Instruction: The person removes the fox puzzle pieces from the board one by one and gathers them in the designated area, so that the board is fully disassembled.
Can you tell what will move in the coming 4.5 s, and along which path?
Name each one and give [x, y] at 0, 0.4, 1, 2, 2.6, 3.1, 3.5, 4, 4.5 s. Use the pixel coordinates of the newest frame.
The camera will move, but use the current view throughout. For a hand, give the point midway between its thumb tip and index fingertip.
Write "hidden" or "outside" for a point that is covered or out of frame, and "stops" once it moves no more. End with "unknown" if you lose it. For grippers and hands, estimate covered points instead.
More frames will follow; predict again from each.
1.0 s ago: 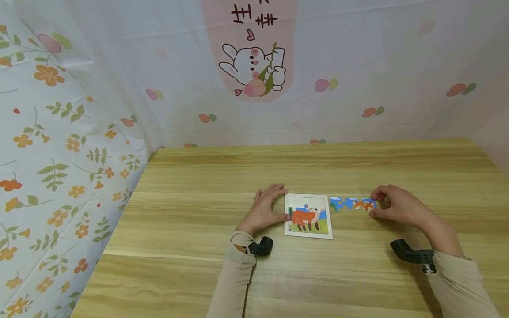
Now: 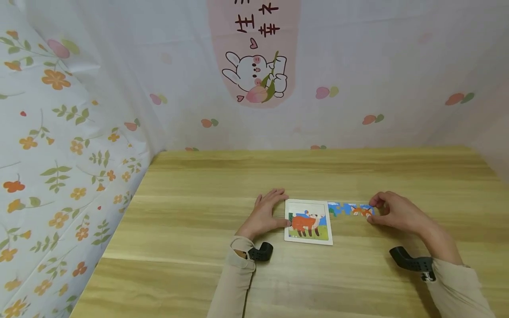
right hand: [372, 214] [373, 213] [356, 210] [304, 221] stops

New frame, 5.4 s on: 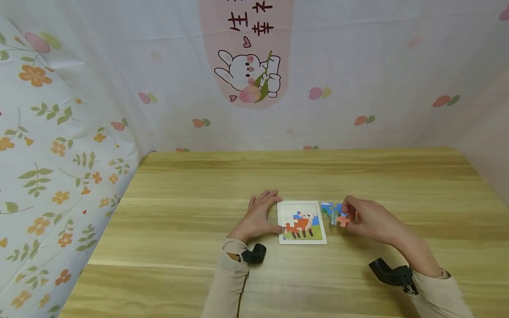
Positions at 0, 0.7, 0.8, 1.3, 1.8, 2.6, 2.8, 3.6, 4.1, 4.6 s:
tree and fox rump puzzle piece: [340, 217] [332, 225] stops
right hand: [348, 221] [343, 227] [341, 227] [340, 224] [339, 224] [340, 223] [340, 222] [344, 225] [342, 223] [338, 226]

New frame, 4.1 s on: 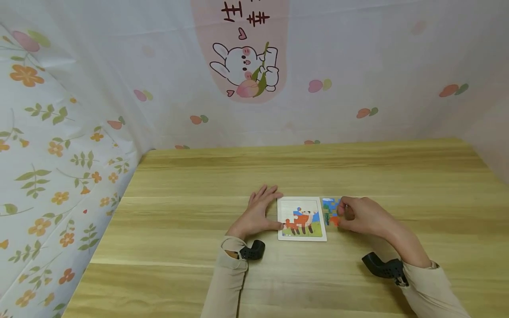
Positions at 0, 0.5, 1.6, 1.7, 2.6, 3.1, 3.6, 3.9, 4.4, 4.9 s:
fox torso puzzle piece: [301, 218] [301, 218] [301, 218] [301, 218] [301, 217] [302, 217] [308, 210] [315, 209] [327, 204] [346, 208]
right hand: [344, 220] [339, 222] [308, 218] [308, 218] [309, 218] [310, 219] [316, 213] [324, 210] [335, 205] [353, 208]

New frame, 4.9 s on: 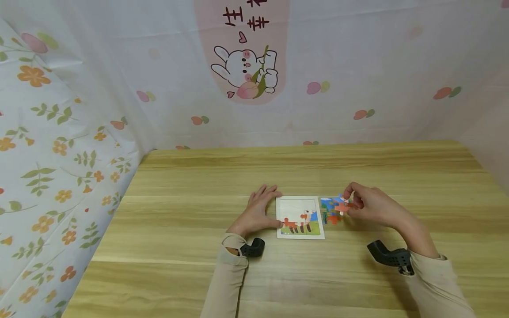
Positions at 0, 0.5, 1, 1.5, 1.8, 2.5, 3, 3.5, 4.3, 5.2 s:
fox torso puzzle piece: [343, 207] [347, 217] [349, 221] [348, 221] [347, 220] [345, 219] [345, 219] hidden hidden hidden
right hand: [350, 207] [355, 218] [356, 222] [355, 223] [353, 223] [351, 219] [353, 218] [334, 214] [316, 220] [318, 219]

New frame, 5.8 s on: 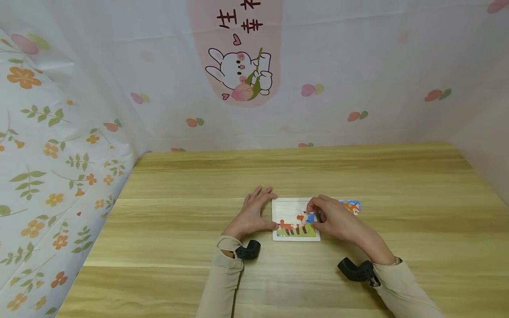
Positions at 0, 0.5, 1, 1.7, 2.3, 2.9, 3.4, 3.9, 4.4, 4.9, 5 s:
fox chest and sky puzzle piece: [309, 217] [310, 216] [340, 206] [363, 222] [364, 222] [360, 221] stops
right hand: [314, 220] [316, 218] [347, 209] [372, 225] [372, 226] [368, 225] [367, 224] [366, 224] [365, 218] [296, 222] [290, 227]

